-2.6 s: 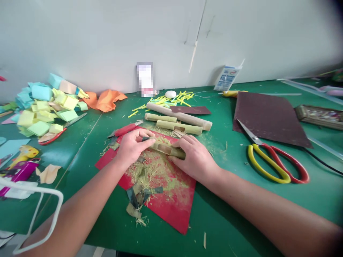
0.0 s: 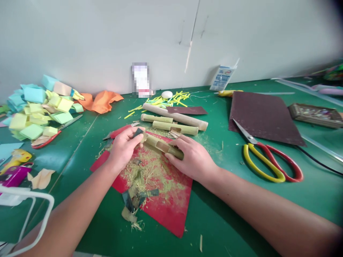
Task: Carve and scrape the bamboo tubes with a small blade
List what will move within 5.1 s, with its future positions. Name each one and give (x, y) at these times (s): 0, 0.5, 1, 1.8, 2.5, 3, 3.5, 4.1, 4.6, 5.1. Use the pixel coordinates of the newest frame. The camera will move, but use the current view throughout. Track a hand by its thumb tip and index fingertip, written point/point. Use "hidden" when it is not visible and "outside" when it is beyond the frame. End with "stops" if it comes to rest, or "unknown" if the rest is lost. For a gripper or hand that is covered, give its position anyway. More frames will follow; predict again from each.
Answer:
small dark scraping piece: (138, 132) (142, 139) (144, 140) hidden hidden hidden hidden hidden hidden hidden
left hand: (144, 135)/(144, 131) (149, 141)/(146, 138) (148, 141)/(150, 138) (156, 147)/(160, 144) (155, 143)/(158, 142) stops
right hand: (168, 153)/(169, 148) (167, 154)/(168, 148) (169, 154)/(169, 148) (168, 158)/(170, 154) stops

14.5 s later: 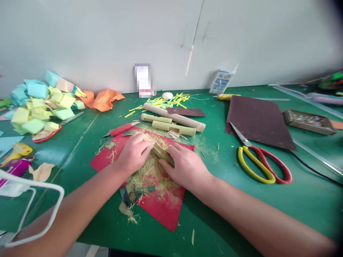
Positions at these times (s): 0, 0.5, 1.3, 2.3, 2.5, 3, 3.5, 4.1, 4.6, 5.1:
left hand: (150, 140)/(153, 142) (143, 135)/(146, 138) (152, 140)/(154, 140) (150, 140)/(153, 141) (150, 139)/(153, 141) (149, 138)/(150, 141) (151, 139)/(153, 141) stops

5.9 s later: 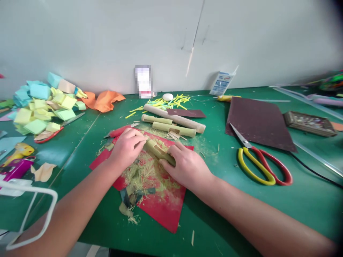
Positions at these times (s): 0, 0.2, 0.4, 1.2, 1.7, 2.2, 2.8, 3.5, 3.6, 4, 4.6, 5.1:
notched green bamboo tube: (157, 151) (157, 150) (158, 150) (158, 151) (165, 155) (166, 158) (162, 153) (162, 154) (160, 150) (163, 154) (167, 155) (160, 153)
left hand: (145, 140)/(148, 139) (135, 137)/(139, 136) (115, 149)/(120, 144) (147, 139)/(152, 136) (157, 147)/(159, 147) (157, 148)/(158, 151) (155, 144)/(155, 149) (154, 146)/(158, 147) (153, 144)/(155, 146) (154, 147)/(157, 148) (157, 148)/(160, 150) (154, 144)/(156, 145)

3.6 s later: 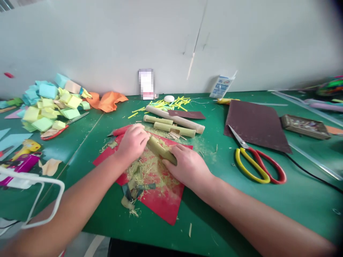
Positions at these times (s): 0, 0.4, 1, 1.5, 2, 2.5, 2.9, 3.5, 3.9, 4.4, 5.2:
notched green bamboo tube: (160, 149) (163, 153) (166, 154) (160, 152) (160, 151) (161, 150) (161, 152) (165, 156) (161, 151) (166, 156) (161, 148)
left hand: (154, 143)/(156, 145) (155, 146)/(158, 148) (157, 147)/(160, 149) (154, 143)/(157, 145) (148, 137)/(151, 136) (149, 138)/(151, 136) (148, 137)/(151, 134) (158, 148)/(160, 149) (156, 143)/(158, 144) (159, 149)/(162, 149) (154, 141)/(156, 143)

